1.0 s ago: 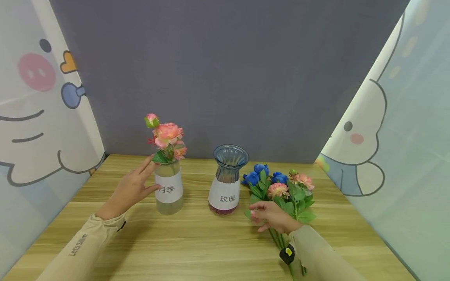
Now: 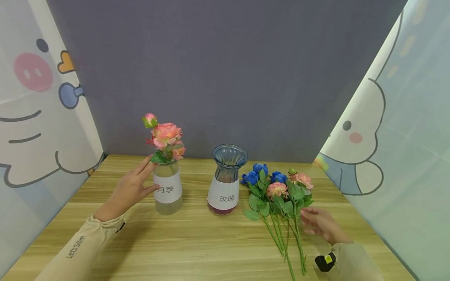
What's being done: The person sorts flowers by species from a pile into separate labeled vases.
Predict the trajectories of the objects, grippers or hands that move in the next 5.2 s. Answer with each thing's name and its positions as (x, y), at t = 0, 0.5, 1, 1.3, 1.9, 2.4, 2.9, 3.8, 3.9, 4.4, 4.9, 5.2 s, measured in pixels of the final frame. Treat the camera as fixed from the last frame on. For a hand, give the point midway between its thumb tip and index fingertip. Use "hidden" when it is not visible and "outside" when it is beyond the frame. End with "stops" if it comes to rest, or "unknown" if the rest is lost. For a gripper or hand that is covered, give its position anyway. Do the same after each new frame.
pink rose stem with two spread blooms and a bud: (294, 202) (294, 202) (294, 202) (294, 203) (295, 201) (295, 196) (294, 191) (320, 182) (323, 182) (329, 183) (315, 174) (299, 167)
right hand: (301, 217) (300, 227) (297, 233) (293, 234) (294, 230) (294, 222) (294, 214) (307, 192) (309, 191) (309, 188) (289, 177) (276, 174)

